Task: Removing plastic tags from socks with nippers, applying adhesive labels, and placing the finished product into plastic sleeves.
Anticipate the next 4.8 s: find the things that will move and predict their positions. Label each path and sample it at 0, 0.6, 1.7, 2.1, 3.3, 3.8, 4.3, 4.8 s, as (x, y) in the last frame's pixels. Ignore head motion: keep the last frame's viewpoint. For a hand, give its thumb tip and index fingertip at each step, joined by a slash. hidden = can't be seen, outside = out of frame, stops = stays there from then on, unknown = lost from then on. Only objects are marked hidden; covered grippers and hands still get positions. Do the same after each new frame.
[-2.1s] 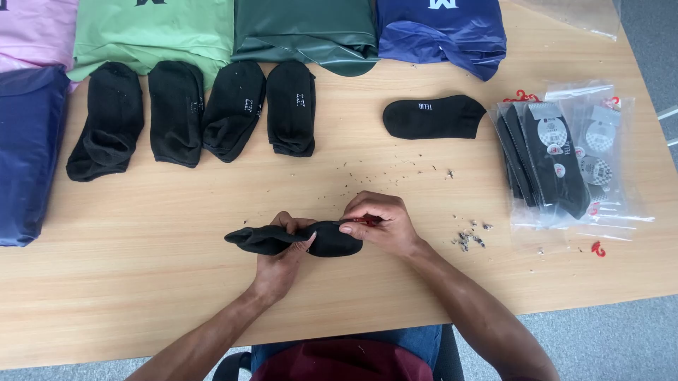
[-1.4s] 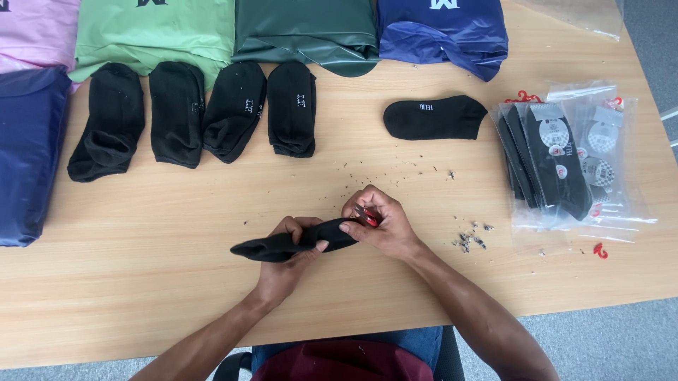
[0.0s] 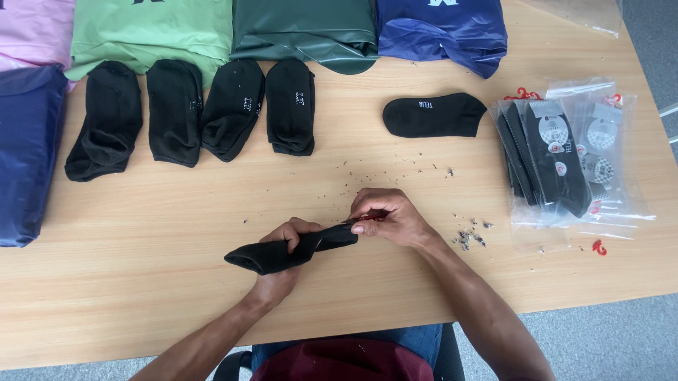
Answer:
black ankle sock: (291, 251) (293, 256) (294, 255) (303, 237) (330, 254) (324, 257) stops
red-handled thread nippers: (367, 218) (360, 224) (363, 221) (398, 200) (375, 202) (378, 214) stops
left hand: (313, 242)/(291, 256) (321, 241)/(301, 263) (323, 244)/(299, 258) (283, 255)/(289, 262) (356, 220)/(355, 215) (343, 220)/(346, 220) (345, 227)/(349, 225) (346, 227)/(351, 225)
right hand: (348, 228)/(350, 226) (341, 238)/(346, 234) (337, 241)/(353, 226) (367, 212)/(387, 202) (353, 212)/(360, 197) (351, 221)/(350, 215) (350, 226)/(349, 218) (349, 226)/(349, 221)

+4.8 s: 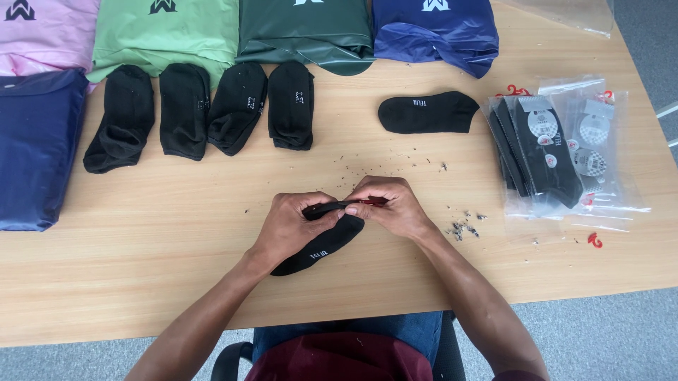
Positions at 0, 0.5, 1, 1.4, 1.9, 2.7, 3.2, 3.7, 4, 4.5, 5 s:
black ankle sock: (319, 241) (325, 232) (336, 232) (332, 229) (331, 230) (331, 232) stops
red-handled thread nippers: (368, 201) (377, 186) (382, 187) (374, 187) (371, 188) (370, 192) stops
left hand: (340, 211)/(344, 209) (332, 197)/(335, 197) (343, 196)/(342, 199) (333, 189)/(332, 184) (336, 191)/(334, 187) (341, 194)/(341, 189) (345, 196)/(344, 191) (345, 197)/(345, 191) (347, 197)/(347, 190) (348, 195)/(349, 188) (348, 199)/(345, 192)
right hand: (343, 211)/(343, 206) (357, 196)/(361, 185) (359, 187)/(370, 182) (355, 192)/(360, 188) (353, 197)/(357, 191) (352, 200)/(358, 191) (352, 201)/(357, 193) stops

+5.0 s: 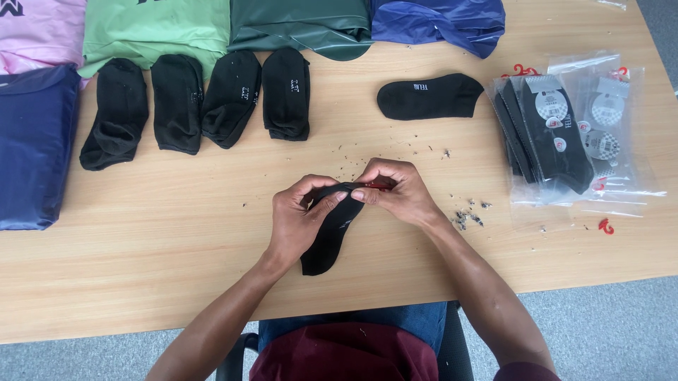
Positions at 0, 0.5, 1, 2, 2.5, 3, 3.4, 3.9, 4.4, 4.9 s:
red-handled thread nippers: (371, 185) (373, 184) (372, 187) (370, 185) (379, 185) (384, 176) (385, 165) (366, 177) (365, 182) (369, 175)
left hand: (344, 192)/(341, 184) (344, 194)/(340, 185) (347, 198)/(332, 180) (350, 203)/(333, 175) (353, 207)/(338, 176) (347, 198)/(328, 173) (336, 188)/(327, 171) (339, 188)/(337, 183) stops
right hand: (352, 195)/(355, 189) (355, 196)/(358, 189) (355, 197)/(361, 193) (360, 189)/(363, 189) (350, 198)/(352, 194) (355, 176)/(360, 181) (363, 164)/(361, 165) (360, 182)/(365, 182) (355, 187)/(362, 189) (359, 178)/(360, 177)

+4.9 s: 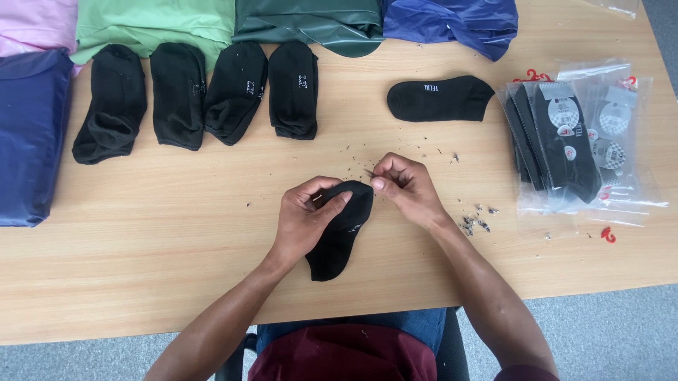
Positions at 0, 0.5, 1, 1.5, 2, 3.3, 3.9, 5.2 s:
black ankle sock: (340, 230) (344, 231) (341, 225) (341, 227) (340, 229) (344, 207) (345, 213) (356, 222)
red-handled thread nippers: (379, 178) (389, 180) (370, 181) (368, 183) (370, 185) (375, 187) (355, 186) (367, 190)
left hand: (350, 194)/(349, 187) (354, 198)/(353, 196) (342, 187)/(345, 184) (343, 189)/(346, 185) (345, 191)/(346, 185) (310, 174)/(318, 176) (326, 183)/(327, 186) (341, 191)/(341, 192)
right hand: (369, 181)/(370, 180) (366, 181)/(367, 178) (364, 183)/(367, 194) (362, 183)/(367, 198) (362, 184)/(367, 199) (350, 195)/(353, 192) (355, 186)/(353, 191) (356, 189)/(358, 195)

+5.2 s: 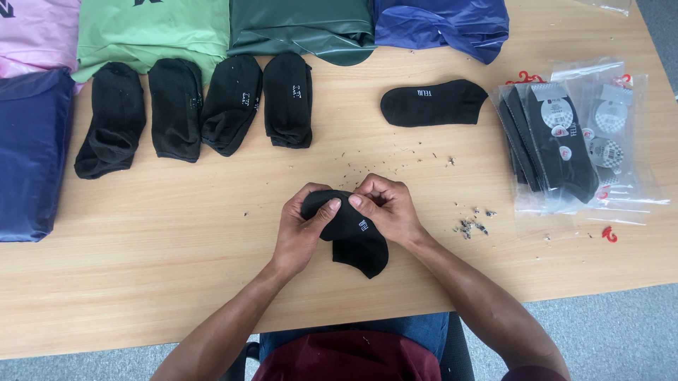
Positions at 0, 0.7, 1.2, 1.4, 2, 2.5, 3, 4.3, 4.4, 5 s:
black ankle sock: (351, 229) (351, 234) (351, 238) (349, 239) (341, 245) (340, 247) (340, 247) (330, 236) (329, 235) (323, 237)
red-handled thread nippers: (361, 197) (364, 198) (362, 197) (362, 198) (366, 197) (369, 199) (368, 186) (359, 210) (358, 209) (350, 217)
left hand: (335, 199)/(335, 199) (341, 201)/(341, 202) (343, 203)/(343, 202) (345, 201)/(344, 202) (348, 207)/(345, 203) (350, 212)/(348, 204) (349, 212)/(348, 203) (302, 201)/(310, 212) (294, 212)/(305, 219) (301, 224)/(296, 227)
right hand: (350, 196)/(353, 201) (348, 200)/(352, 202) (351, 196)/(356, 204) (351, 197)/(356, 204) (357, 205)/(362, 203) (356, 206)/(362, 209) (365, 190)/(361, 191) (339, 226)/(338, 216) (334, 223)/(336, 218) (332, 232)/(333, 223)

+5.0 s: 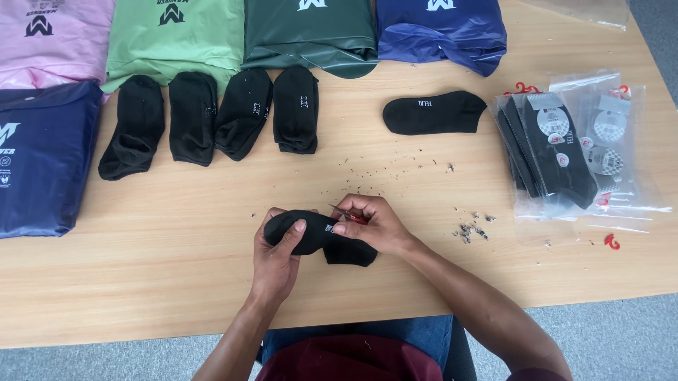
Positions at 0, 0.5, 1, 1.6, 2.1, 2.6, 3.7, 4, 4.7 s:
black ankle sock: (323, 234) (329, 238) (335, 239) (338, 241) (342, 243) (341, 244) (344, 248) (338, 243) (324, 231)
red-handled thread nippers: (350, 215) (350, 219) (350, 219) (353, 220) (355, 221) (357, 221) (356, 223) (377, 186) (361, 211)
left hand: (303, 221)/(298, 223) (315, 223)/(303, 227) (321, 225)/(310, 228) (327, 227)/(315, 229) (332, 228)/(318, 229) (336, 231)/(321, 229) (338, 232)/(324, 231) (321, 222)/(312, 221) (323, 233)/(318, 216)
right hand: (332, 229)/(333, 221) (330, 225)/(333, 228) (335, 225)/(342, 230) (337, 225)/(346, 231) (337, 227)/(349, 233) (338, 228)/(351, 235) (334, 230)/(334, 226) (359, 187)/(352, 175) (332, 225)/(334, 216)

